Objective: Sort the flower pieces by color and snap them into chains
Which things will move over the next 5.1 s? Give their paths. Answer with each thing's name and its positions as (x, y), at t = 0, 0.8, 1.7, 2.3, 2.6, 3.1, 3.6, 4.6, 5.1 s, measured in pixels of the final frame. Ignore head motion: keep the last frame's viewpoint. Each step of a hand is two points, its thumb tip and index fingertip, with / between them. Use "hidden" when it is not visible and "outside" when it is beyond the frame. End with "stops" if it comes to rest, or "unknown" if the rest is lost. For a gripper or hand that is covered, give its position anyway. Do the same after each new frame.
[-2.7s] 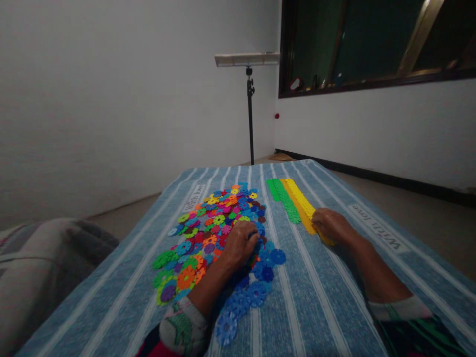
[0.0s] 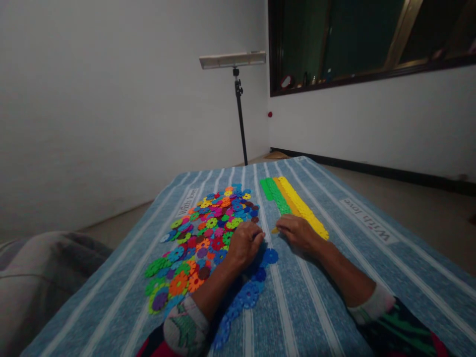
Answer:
small dark yellow flower piece: (276, 231) (306, 228) (305, 231) (305, 231) (305, 231) (305, 231) (305, 231) (305, 231) hidden
small dark yellow flower piece: hidden hidden hidden hidden hidden hidden hidden (260, 239) (306, 225)
left hand: (261, 234)/(263, 240) (246, 233)/(248, 240) (226, 220)/(230, 224) (231, 213)/(232, 215) (238, 211)/(238, 214) (230, 206)/(231, 212) (235, 223)/(236, 228) (255, 241)/(256, 247) (247, 235)/(249, 240)
right hand: (282, 228)/(279, 234) (309, 220)/(310, 229) (274, 242)/(277, 251) (273, 241)/(276, 250) (273, 240)/(275, 250) (273, 241)/(275, 249) (270, 239)/(271, 246) (265, 239)/(263, 243) (309, 219)/(308, 225)

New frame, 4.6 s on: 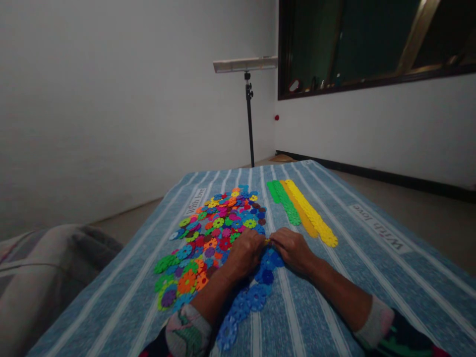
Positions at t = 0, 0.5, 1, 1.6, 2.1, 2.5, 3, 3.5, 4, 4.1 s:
small dark yellow flower piece: (268, 241) (314, 229) (316, 233) (314, 234) hidden hidden hidden hidden hidden hidden
small dark yellow flower piece: hidden (258, 238) (258, 238) (267, 242) (298, 235) (317, 236) (318, 237) hidden hidden hidden
left hand: (261, 243)/(262, 248) (254, 236)/(256, 241) (253, 237)/(255, 242) (260, 239)/(263, 228) (265, 241)/(267, 231) (264, 243)/(267, 236) (262, 243)/(266, 239) (261, 245)/(265, 243) (247, 224)/(251, 225) (244, 213)/(247, 216)
right hand: (271, 241)/(269, 245) (317, 223)/(316, 229) (320, 225)/(320, 234) (273, 241)/(270, 241) (302, 230)/(302, 238) (322, 229)/(320, 234) (319, 225)/(319, 233) (291, 240)/(294, 248) (286, 242)/(286, 250) (285, 243)/(285, 251)

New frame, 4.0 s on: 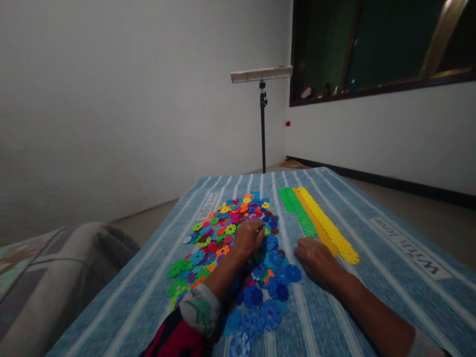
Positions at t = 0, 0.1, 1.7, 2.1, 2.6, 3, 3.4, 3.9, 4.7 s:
yellow flower piece: hidden hidden (250, 221) (286, 249) (350, 253) (351, 256) (353, 261) (356, 266) (356, 266)
left hand: (261, 231)/(265, 232) (257, 219)/(261, 223) (249, 221)/(247, 222) (287, 250)/(283, 253) (275, 243)/(277, 247) (275, 243)/(277, 249) (273, 245)/(275, 250) (244, 235)/(247, 238) (255, 222)/(250, 217)
right hand: (301, 253)/(301, 262) (299, 253)/(300, 262) (295, 251)/(295, 258) (291, 249)/(286, 252) (354, 243)/(353, 253) unknown

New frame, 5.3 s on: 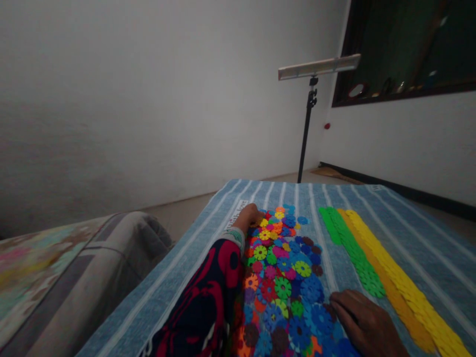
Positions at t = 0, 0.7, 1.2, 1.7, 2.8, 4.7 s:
yellow flower piece: hidden hidden (304, 277) (304, 277) (320, 290) outside
right hand: (335, 306)/(331, 306) (337, 302)/(331, 307) (333, 301)/(331, 309) (333, 299)/(330, 308) (328, 295)/(325, 295) (445, 329)/(432, 332)

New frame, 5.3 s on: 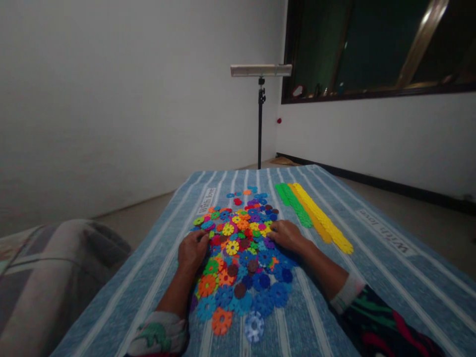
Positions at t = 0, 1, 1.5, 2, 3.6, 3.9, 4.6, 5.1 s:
yellow flower piece: (266, 229) (286, 233) (344, 241) (348, 249) hidden hidden hidden hidden
yellow flower piece: hidden (266, 231) (266, 231) (266, 231) (302, 237) (341, 242) (352, 251) (353, 254)
right hand: (268, 234)/(272, 238) (288, 231)/(291, 232) (347, 235)/(349, 237) (344, 237)/(345, 237) (304, 234)/(307, 237) (342, 238)/(348, 242) (350, 240)/(352, 243) (300, 238)/(301, 241)

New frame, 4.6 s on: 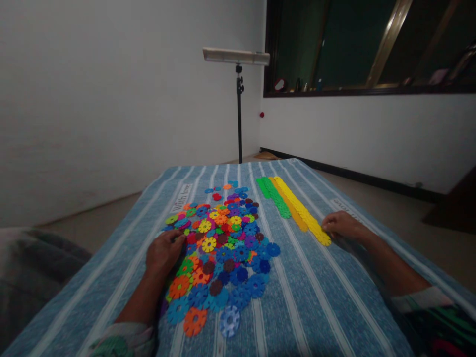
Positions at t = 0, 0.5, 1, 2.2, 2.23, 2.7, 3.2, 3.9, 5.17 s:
yellow flower piece: hidden hidden (234, 226) (279, 225) (285, 225) (325, 238) (327, 242) hidden (329, 252)
right hand: (324, 229)/(325, 232) (278, 232)/(279, 234) (236, 226)/(239, 228) (278, 223)/(286, 223) (283, 223)/(292, 223) (324, 232)/(330, 232) (325, 234)/(330, 234) (265, 240)/(270, 240) (219, 219)/(223, 226)

